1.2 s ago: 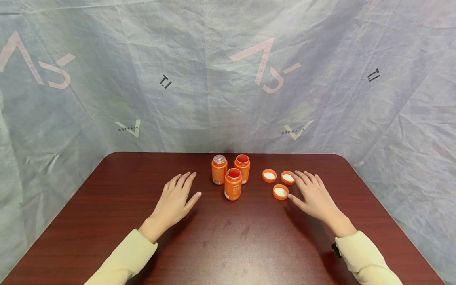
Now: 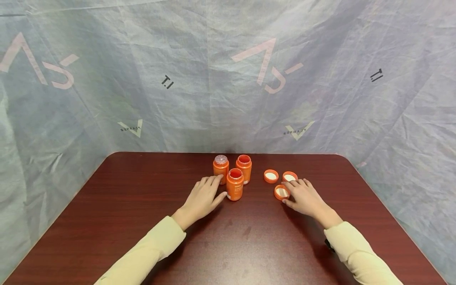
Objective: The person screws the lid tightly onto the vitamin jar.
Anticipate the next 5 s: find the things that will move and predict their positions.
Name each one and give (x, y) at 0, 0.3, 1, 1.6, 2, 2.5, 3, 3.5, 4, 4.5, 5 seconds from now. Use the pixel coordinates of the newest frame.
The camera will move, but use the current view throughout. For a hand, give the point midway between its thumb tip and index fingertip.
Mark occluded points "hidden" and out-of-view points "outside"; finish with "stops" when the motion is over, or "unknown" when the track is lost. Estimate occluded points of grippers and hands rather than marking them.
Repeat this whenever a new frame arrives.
orange vitamin jar: (235, 185) (235, 185) (235, 185) (235, 185) (235, 185) (233, 186) (233, 188) (232, 190) (230, 192) (230, 194) (230, 196)
orange screw lid with white liner: (281, 192) (281, 192) (281, 192) (282, 191) (282, 190) (283, 190) (282, 187) (279, 184) (275, 183) (270, 183) (265, 184)
left hand: (225, 184) (228, 184) (232, 183) (233, 184) (232, 184) (231, 185) (230, 186) (230, 188) (228, 190) (227, 192) (227, 194)
right hand: (284, 192) (283, 192) (282, 192) (283, 193) (283, 191) (284, 191) (284, 188) (280, 184) (276, 182) (271, 184) (266, 184)

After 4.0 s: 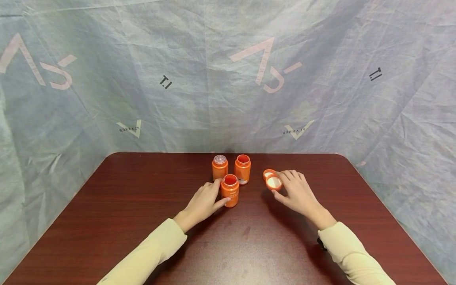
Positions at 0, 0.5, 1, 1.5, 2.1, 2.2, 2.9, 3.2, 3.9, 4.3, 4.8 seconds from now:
orange screw lid with white liner: (274, 183) (269, 183) (264, 183) (259, 184) (253, 184) (253, 184) (247, 182) (245, 183) (244, 182) stops
right hand: (275, 182) (270, 184) (265, 184) (259, 184) (253, 184) (253, 184) (247, 183) (245, 184) (244, 182) stops

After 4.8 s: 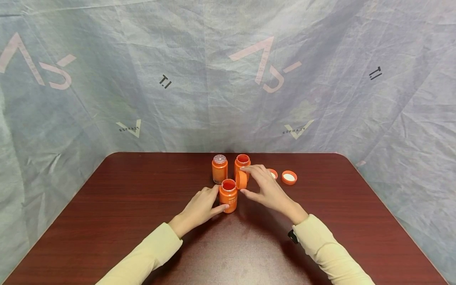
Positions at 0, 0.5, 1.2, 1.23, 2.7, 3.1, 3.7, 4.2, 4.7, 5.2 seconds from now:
orange screw lid with white liner: (242, 180) (239, 180) (235, 180) (235, 180) (230, 183) stops
right hand: (241, 181) (239, 180) (237, 182) (236, 182) (231, 188) stops

